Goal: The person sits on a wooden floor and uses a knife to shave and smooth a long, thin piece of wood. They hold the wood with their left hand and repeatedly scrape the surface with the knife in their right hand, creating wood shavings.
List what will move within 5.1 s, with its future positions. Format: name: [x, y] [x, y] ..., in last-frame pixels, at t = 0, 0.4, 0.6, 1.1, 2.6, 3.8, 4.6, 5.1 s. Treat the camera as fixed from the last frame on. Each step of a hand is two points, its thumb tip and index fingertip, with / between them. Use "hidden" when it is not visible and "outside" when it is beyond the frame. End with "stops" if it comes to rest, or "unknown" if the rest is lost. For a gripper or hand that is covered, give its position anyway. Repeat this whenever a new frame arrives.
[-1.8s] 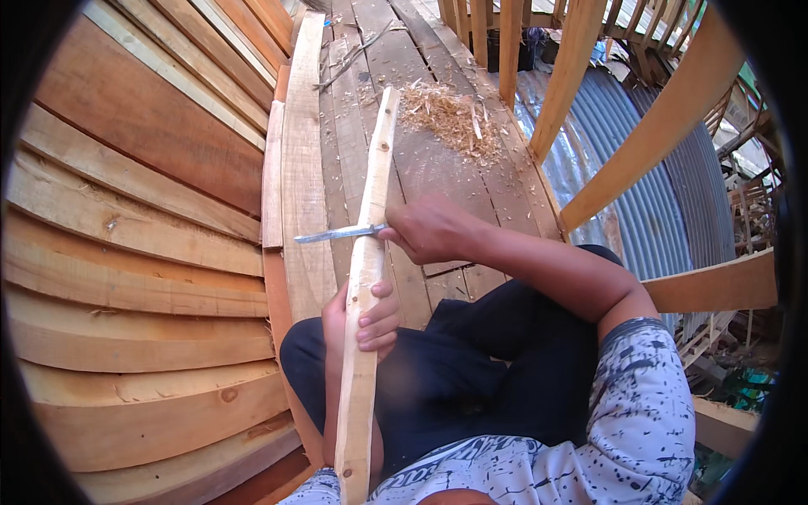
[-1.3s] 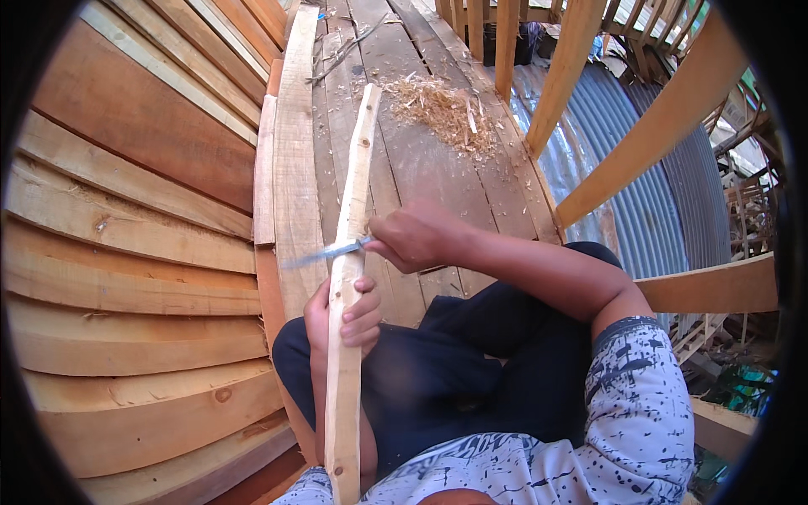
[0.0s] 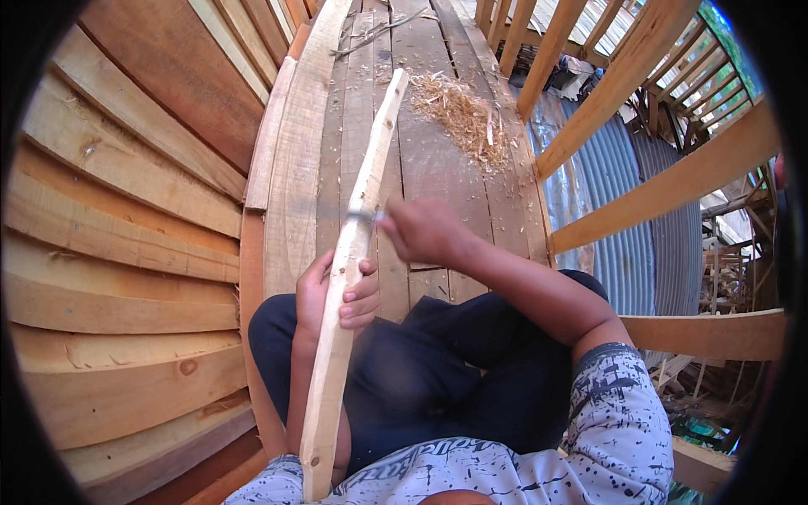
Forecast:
long thin pale wooden stick: [346, 268] [356, 264] [361, 260] [364, 261] [371, 258] [368, 259] [372, 260] [365, 259]
knife with steel blade: [357, 215] [378, 182] [386, 165] [390, 164] [381, 199] [400, 144] [407, 143] [394, 143]
left hand: [334, 245]/[361, 266] [347, 250]/[373, 270] [349, 247]/[376, 267] [353, 250]/[377, 269] [352, 249]/[378, 279] [350, 248]/[379, 277] [355, 252]/[381, 281] [344, 253]/[375, 283]
right hand: [380, 228]/[401, 218] [397, 194]/[415, 191] [400, 183]/[416, 184] [408, 172]/[426, 174] [410, 180]/[419, 178] [416, 157]/[430, 158] [412, 160]/[423, 163] [405, 160]/[419, 167]

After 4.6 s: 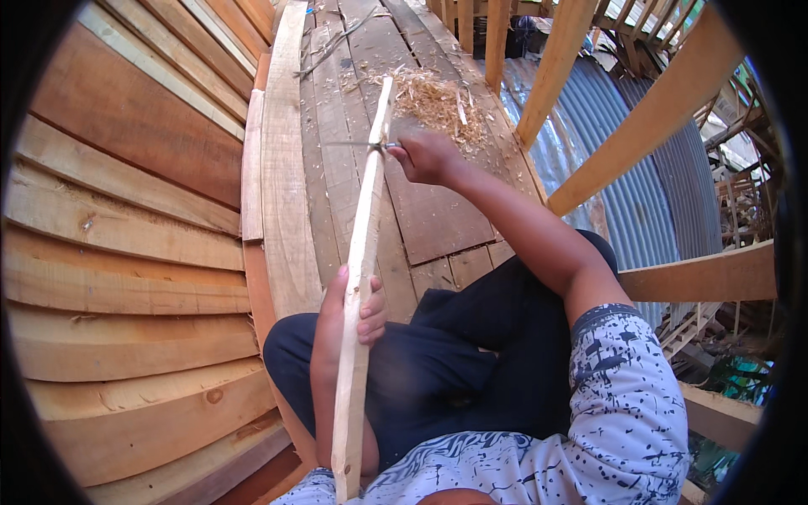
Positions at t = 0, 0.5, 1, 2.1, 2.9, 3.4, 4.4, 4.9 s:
long thin pale wooden stick: [360, 268] [352, 268] [357, 269] [347, 269] [349, 272] [344, 272] [322, 279] [328, 275]
knife with steel blade: [375, 146] [363, 150] [365, 142] [362, 153] [362, 178] [349, 205] [324, 257] [337, 224]
left hand: [343, 263]/[373, 286] [331, 267]/[367, 289] [336, 267]/[371, 289] [326, 273]/[361, 296] [335, 273]/[359, 296] [326, 270]/[358, 293] [321, 279]/[336, 287] [328, 274]/[342, 280]
right hand: [383, 161]/[397, 161] [377, 163]/[393, 166] [389, 145]/[401, 144] [379, 158]/[399, 163] [376, 186]/[393, 188] [373, 191]/[392, 192] [349, 255]/[371, 244] [355, 224]/[377, 223]

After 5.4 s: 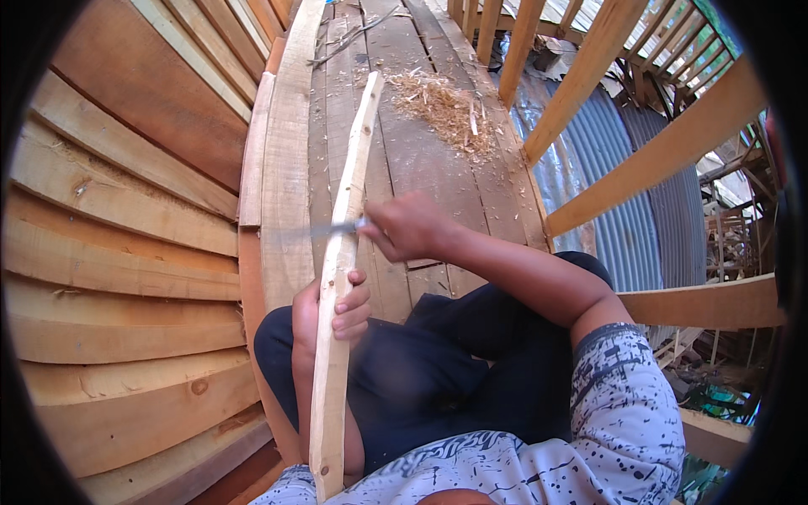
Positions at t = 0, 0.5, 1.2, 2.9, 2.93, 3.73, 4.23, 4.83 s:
long thin pale wooden stick: [337, 268] [339, 265] [351, 262] [365, 269] [365, 269] [363, 263] [359, 267] [381, 267]
knife with steel blade: [338, 229] [348, 229] [375, 162] [373, 216] [389, 183] [378, 201] [388, 146] [410, 130]
left hand: [334, 272]/[352, 277] [331, 266]/[352, 277] [334, 253]/[364, 277] [371, 276]/[374, 300] [374, 274]/[377, 298] [362, 268]/[372, 292] [336, 255]/[374, 285] [364, 244]/[397, 292]
right hand: [361, 223]/[385, 219] [369, 222]/[388, 215] [389, 162]/[407, 166] [393, 205]/[418, 205] [401, 192]/[425, 192] [403, 184]/[420, 188] [405, 162]/[422, 167] [401, 144]/[415, 174]

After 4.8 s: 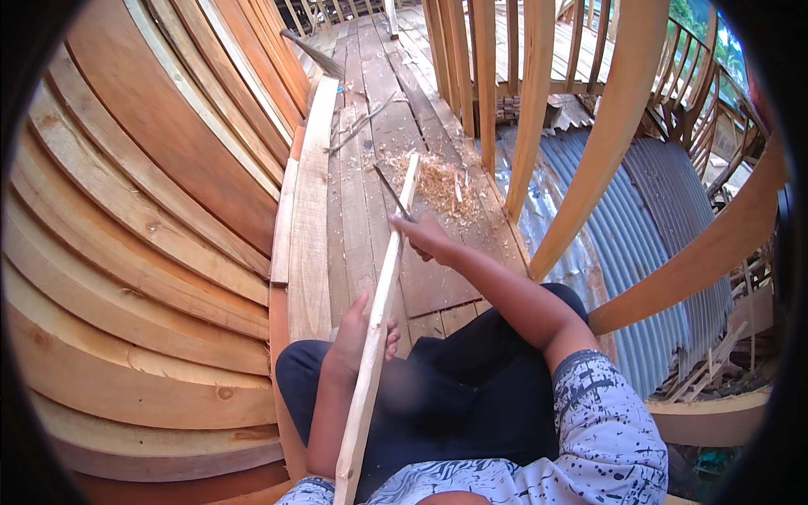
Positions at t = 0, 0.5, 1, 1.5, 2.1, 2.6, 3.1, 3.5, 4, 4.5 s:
long thin pale wooden stick: [380, 309] [375, 311] [365, 311] [342, 321] [373, 321] [393, 309] [389, 310] [374, 311] [374, 308] [379, 306]
knife with steel blade: [399, 205] [378, 223] [379, 226] [390, 217] [403, 220] [417, 189] [425, 207] [397, 238] [404, 221] [409, 218]
left hand: [364, 289]/[391, 326] [389, 271]/[397, 282] [377, 263]/[384, 279] [357, 256]/[367, 275] [373, 273]/[387, 296] [387, 272]/[403, 286] [411, 302]/[403, 311] [395, 305]/[389, 312] stops
right hand: [392, 216]/[407, 239] [382, 239]/[394, 260] [385, 237]/[401, 260] [403, 224]/[414, 247] [414, 225]/[418, 230] [426, 194]/[443, 217] [429, 212]/[450, 226] [409, 230]/[431, 247] [417, 221]/[435, 239] [421, 216]/[438, 235]

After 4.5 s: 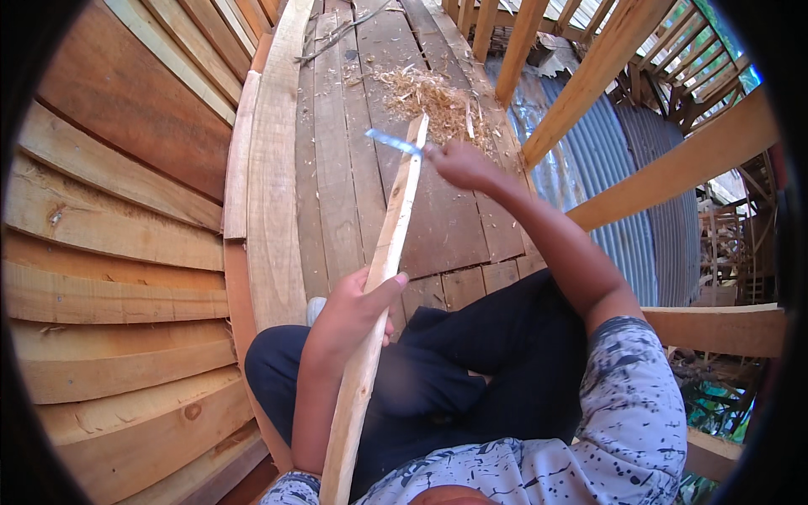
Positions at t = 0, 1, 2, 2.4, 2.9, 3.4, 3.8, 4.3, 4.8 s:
long thin pale wooden stick: [379, 283] [382, 285] [378, 282] [378, 281] [384, 282] [384, 278] [384, 274] [375, 268] [375, 267]
knife with steel blade: [409, 149] [416, 150] [407, 154] [403, 160] [407, 157] [409, 144] [413, 149] [436, 103] [478, 97]
right hand: [427, 150]/[444, 175] [432, 144]/[449, 166] [433, 154]/[440, 165] [424, 150]/[442, 168] [413, 162]/[442, 190] [417, 154]/[454, 171] [412, 152]/[455, 181] [439, 115]/[469, 149] [468, 114]/[477, 126]

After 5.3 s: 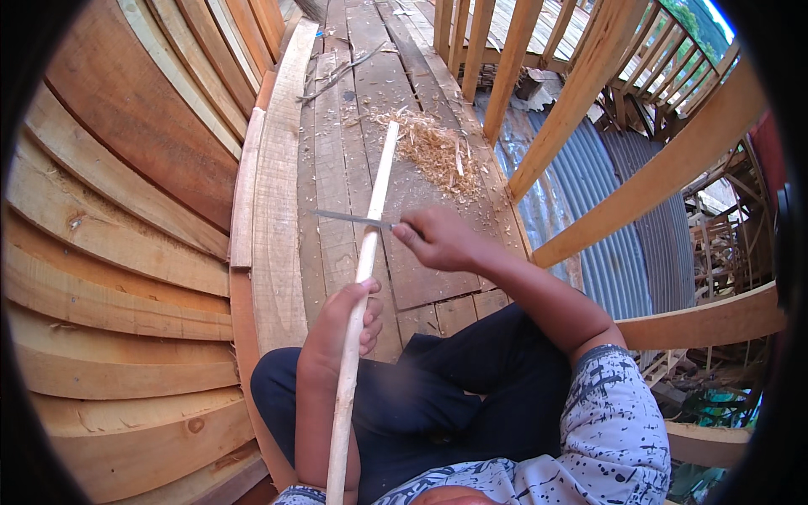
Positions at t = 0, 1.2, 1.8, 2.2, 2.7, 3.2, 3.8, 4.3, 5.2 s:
long thin pale wooden stick: [361, 288] [357, 286] [351, 285] [342, 285] [351, 283] [355, 286] [358, 290] [359, 288] [354, 312]
knife with steel blade: [372, 222] [370, 203] [355, 244] [355, 226] [359, 217] [364, 198] [377, 193] [393, 159] [352, 257]
left hand: [363, 275]/[373, 296] [342, 269]/[363, 288] [340, 268]/[362, 289] [335, 265]/[357, 285] [353, 280]/[363, 290] [357, 279]/[368, 290] [361, 286]/[372, 297] [360, 286]/[371, 297] [374, 292]/[363, 309]
right hand: [396, 228]/[411, 232] [381, 223]/[402, 226] [377, 234]/[397, 234] [376, 219]/[392, 227] [379, 225]/[396, 226] [388, 203]/[406, 203] [399, 196]/[415, 205] [402, 191]/[418, 202] [378, 241]/[392, 242]

